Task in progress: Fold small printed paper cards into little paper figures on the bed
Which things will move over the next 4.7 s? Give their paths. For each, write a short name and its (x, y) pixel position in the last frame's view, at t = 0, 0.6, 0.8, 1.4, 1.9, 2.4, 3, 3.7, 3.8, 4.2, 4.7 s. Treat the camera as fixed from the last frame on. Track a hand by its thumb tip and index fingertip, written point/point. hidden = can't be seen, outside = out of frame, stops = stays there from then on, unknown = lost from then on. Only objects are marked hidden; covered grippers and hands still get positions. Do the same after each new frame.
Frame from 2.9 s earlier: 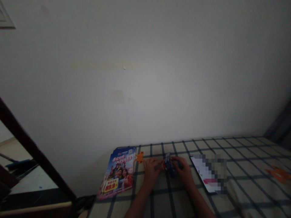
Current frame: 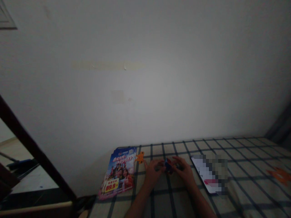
left hand: (165, 168)/(164, 162) (165, 168)/(164, 164) (164, 167)/(163, 164) (163, 167)/(163, 164) (163, 169)/(164, 165) (161, 170)/(164, 166) (165, 172)/(162, 165) (161, 166)/(159, 164) stops
right hand: (172, 166)/(173, 158) (172, 166)/(171, 164) (172, 166)/(172, 162) (173, 165)/(171, 162) (173, 165)/(171, 164) (172, 166)/(169, 162) (172, 165)/(171, 163) stops

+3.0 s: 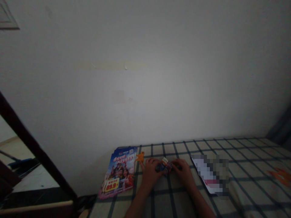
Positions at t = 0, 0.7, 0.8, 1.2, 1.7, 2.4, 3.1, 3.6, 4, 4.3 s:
left hand: (165, 172)/(163, 165) (161, 166)/(160, 164) (161, 166)/(160, 163) (160, 163)/(161, 164) (161, 163)/(161, 166) (162, 164)/(162, 166) (162, 164)/(161, 164) stops
right hand: (172, 165)/(172, 163) (173, 165)/(172, 163) (173, 165)/(172, 164) (173, 165)/(173, 165) (173, 165)/(171, 165) (174, 164)/(174, 168) (172, 165)/(172, 167) (172, 166)/(171, 164) (169, 170)/(169, 167) (169, 170)/(168, 168)

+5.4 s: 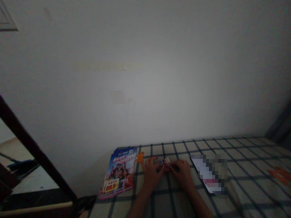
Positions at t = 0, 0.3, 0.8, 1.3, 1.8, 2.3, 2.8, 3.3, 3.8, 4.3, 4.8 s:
left hand: (163, 167)/(163, 167) (161, 164)/(161, 164) (160, 164)/(160, 164) (161, 165)/(160, 166) (161, 168)/(161, 164) (165, 169)/(166, 164) (166, 170)/(165, 164) (164, 170)/(166, 167) (164, 170)/(164, 162) (161, 166)/(159, 164) (161, 165)/(159, 163)
right hand: (170, 167)/(170, 166) (170, 169)/(167, 166) (170, 170)/(164, 165) (170, 171)/(165, 168) (171, 169)/(168, 166) (173, 168)/(168, 166) (171, 166)/(170, 164) (172, 166)/(171, 163) (171, 165)/(172, 163) (171, 166)/(172, 159) (170, 168)/(171, 163)

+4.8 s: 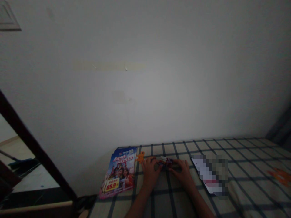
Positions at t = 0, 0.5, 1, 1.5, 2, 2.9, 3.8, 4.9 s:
left hand: (161, 165)/(159, 163) (160, 163)/(158, 156) (163, 166)/(162, 163) (157, 165)/(159, 164) (161, 166)/(162, 162) (161, 167)/(161, 162) (161, 169)/(160, 166) (161, 168)/(160, 163)

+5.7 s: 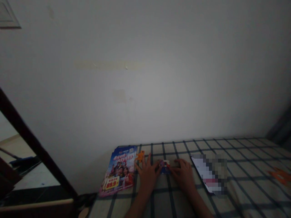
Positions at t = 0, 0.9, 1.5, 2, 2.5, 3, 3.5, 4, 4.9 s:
left hand: (162, 166)/(160, 160) (162, 167)/(160, 161) (164, 170)/(161, 165) (164, 170)/(162, 168) (164, 170)/(162, 168) (160, 166)/(160, 164) stops
right hand: (171, 168)/(170, 169) (170, 169)/(167, 160) (171, 168)/(167, 162) (171, 170)/(166, 163) (168, 169)/(168, 159) (174, 167)/(173, 164) (175, 169)/(171, 164) (173, 168)/(170, 159) (172, 171)/(167, 167)

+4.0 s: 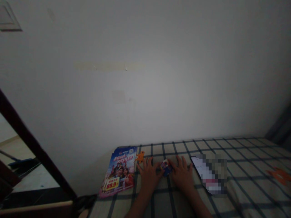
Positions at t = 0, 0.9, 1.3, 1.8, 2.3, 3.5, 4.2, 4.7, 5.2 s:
right hand: (173, 169)/(169, 160) (172, 171)/(167, 168) (171, 170)/(167, 168) (171, 169)/(168, 168) (173, 168)/(170, 165) (173, 171)/(166, 166) stops

